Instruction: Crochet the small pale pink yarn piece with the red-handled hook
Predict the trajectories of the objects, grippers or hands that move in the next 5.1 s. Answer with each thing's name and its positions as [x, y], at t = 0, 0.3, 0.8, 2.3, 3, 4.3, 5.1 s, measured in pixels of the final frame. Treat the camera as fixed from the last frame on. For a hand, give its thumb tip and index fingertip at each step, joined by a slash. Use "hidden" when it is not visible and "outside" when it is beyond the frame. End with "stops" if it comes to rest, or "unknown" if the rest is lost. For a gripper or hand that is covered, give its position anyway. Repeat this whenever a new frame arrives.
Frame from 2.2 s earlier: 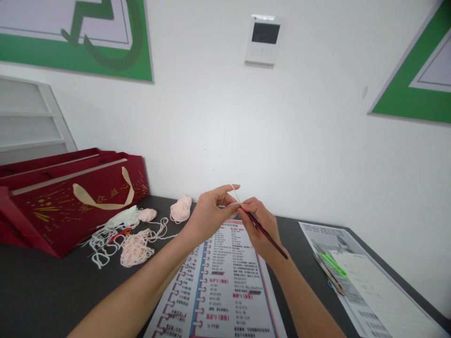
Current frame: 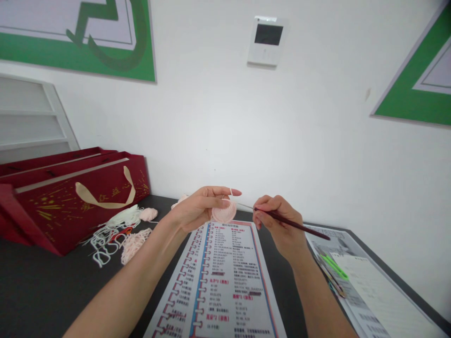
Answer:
red-handled crochet hook: [283, 220] [283, 215] [278, 211] [252, 237] [285, 223] [285, 221] [275, 209]
small pale pink crochet piece: [224, 210] [222, 217] [238, 209] [232, 209] [230, 200] [225, 211] [238, 209]
left hand: [232, 205]/[240, 194] [232, 210]/[241, 203] [246, 205]/[247, 193] [245, 200]/[241, 185] [238, 196]/[240, 184] [233, 205]/[243, 193] [245, 205]/[247, 192]
right hand: [256, 213]/[260, 213] [262, 212]/[267, 214] [259, 201]/[264, 209] [242, 215]/[236, 215] [256, 207]/[260, 214] [257, 213]/[261, 214] [259, 200]/[265, 209]

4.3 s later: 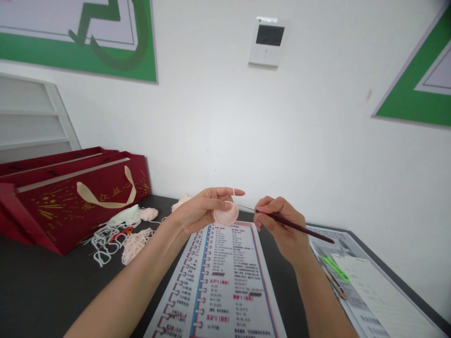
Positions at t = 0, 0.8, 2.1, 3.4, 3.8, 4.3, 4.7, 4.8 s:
red-handled crochet hook: [286, 223] [276, 211] [269, 231] [279, 214] [276, 229] [283, 224] [280, 210] [277, 209]
small pale pink crochet piece: [226, 212] [239, 210] [240, 212] [239, 213] [237, 213] [223, 210] [235, 212] [238, 210]
left hand: [234, 206]/[244, 194] [246, 206]/[248, 193] [246, 205]/[248, 190] [250, 207]/[251, 189] [246, 204]/[249, 192] [232, 203]/[240, 193] [241, 206]/[245, 197] [243, 204]/[247, 194]
right hand: [258, 215]/[262, 216] [260, 201]/[266, 210] [249, 210]/[250, 214] [256, 205]/[260, 213] [252, 213]/[253, 213] [256, 215]/[260, 217] [265, 205]/[272, 212] [264, 203]/[271, 211]

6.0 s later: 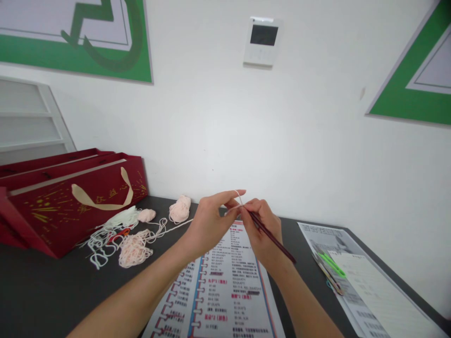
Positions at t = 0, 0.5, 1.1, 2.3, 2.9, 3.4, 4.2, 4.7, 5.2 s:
red-handled crochet hook: [266, 232] [252, 237] [276, 215] [275, 218] [281, 216] [274, 209] [280, 227] [258, 235] [263, 233]
small pale pink crochet piece: [234, 211] [231, 212] [225, 201] [228, 210] [219, 215] [233, 209] [230, 207] [231, 212] [229, 201]
left hand: [240, 206]/[244, 192] [244, 203]/[243, 192] [234, 197]/[237, 185] [234, 199]/[238, 186] [228, 207]/[237, 199] [241, 205]/[243, 193] [238, 200]/[238, 189] [244, 203]/[243, 189] [236, 197]/[237, 182]
right hand: [243, 211]/[243, 216] [239, 216]/[233, 215] [251, 203]/[253, 213] [251, 207]/[253, 209] [257, 212]/[262, 215] [254, 200]/[258, 209] [250, 209]/[251, 216] [241, 216]/[237, 220] [243, 213]/[242, 217]

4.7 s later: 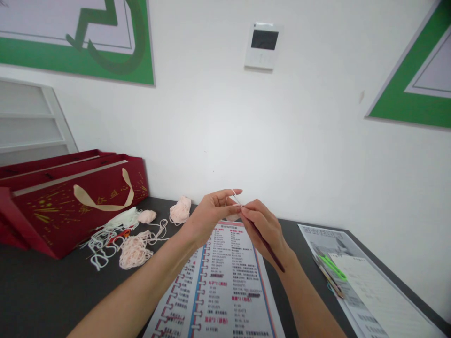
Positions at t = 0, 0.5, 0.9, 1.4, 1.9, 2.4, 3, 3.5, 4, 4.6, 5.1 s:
red-handled crochet hook: [260, 237] [265, 235] [275, 230] [265, 243] [270, 210] [261, 239] [281, 221] [272, 210] [280, 213] [275, 238] [263, 238]
small pale pink crochet piece: [233, 214] [231, 203] [226, 202] [224, 201] [238, 216] [235, 217] [223, 215] [228, 214] [233, 213] [234, 208] [236, 216]
left hand: [246, 205]/[244, 191] [238, 199]/[239, 184] [235, 199]/[239, 188] [234, 199]/[238, 188] [245, 210]/[248, 191] [243, 205]/[246, 191] [230, 206]/[238, 194] [236, 208]/[241, 196] [241, 205]/[240, 191] [242, 202]/[240, 188] [247, 208]/[247, 192]
right hand: [243, 218]/[239, 222] [245, 215]/[244, 219] [250, 210]/[251, 216] [245, 223]/[244, 232] [254, 203]/[260, 213] [244, 219]/[242, 218] [255, 214]/[259, 214] [259, 205]/[265, 213] [259, 205]/[265, 213] [249, 215]/[252, 222] [244, 220]/[239, 223]

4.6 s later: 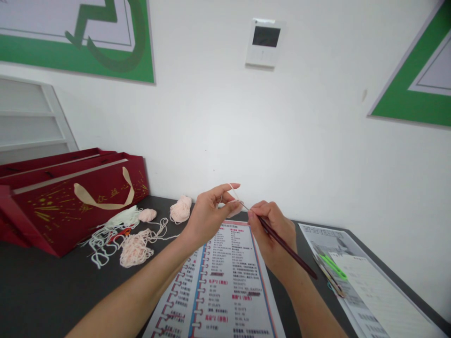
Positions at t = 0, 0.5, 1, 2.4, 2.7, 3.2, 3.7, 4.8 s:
red-handled crochet hook: [277, 238] [264, 237] [281, 224] [282, 217] [271, 214] [278, 228] [281, 220] [284, 223]
small pale pink crochet piece: [235, 207] [237, 215] [232, 202] [228, 210] [234, 213] [234, 214] [223, 213] [231, 206]
left hand: [243, 201]/[242, 187] [248, 207]/[248, 191] [240, 198]/[238, 178] [236, 206]/[240, 187] [244, 208]/[244, 187] [242, 204]/[245, 188] [231, 206]/[239, 192] [241, 201]/[240, 187]
right hand: [251, 214]/[253, 221] [245, 220]/[240, 222] [254, 207]/[257, 214] [258, 209]/[265, 218] [252, 204]/[258, 216] [249, 213]/[252, 212] [254, 214]/[258, 214] [256, 209]/[258, 216]

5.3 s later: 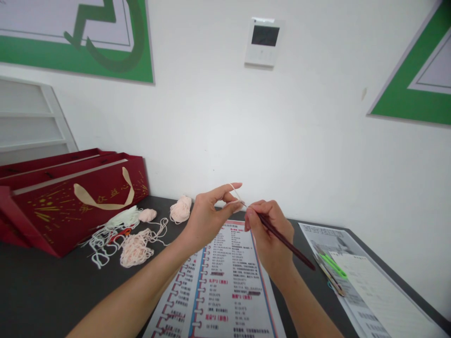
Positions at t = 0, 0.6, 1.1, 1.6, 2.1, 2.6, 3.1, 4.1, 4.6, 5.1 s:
red-handled crochet hook: [278, 234] [259, 235] [277, 236] [253, 238] [278, 221] [277, 214] [277, 213] [272, 231] [251, 237] [277, 210]
small pale pink crochet piece: [235, 206] [231, 201] [226, 199] [235, 213] [224, 209] [220, 213] [234, 209] [230, 201] [231, 210] [227, 200]
left hand: [243, 203]/[244, 185] [238, 197]/[239, 181] [234, 196]/[238, 183] [246, 204]/[245, 184] [232, 203]/[238, 187] [229, 208]/[238, 197] [243, 204]/[243, 189] [240, 200]/[241, 183] [242, 200]/[241, 185] [236, 196]/[238, 181]
right hand: [250, 210]/[251, 217] [242, 216]/[239, 219] [253, 215]/[255, 218] [241, 217]/[240, 217] [253, 210]/[255, 212] [257, 209]/[261, 213] [256, 203]/[259, 208] [247, 210]/[249, 215] [241, 217]/[234, 216] [258, 200]/[263, 212]

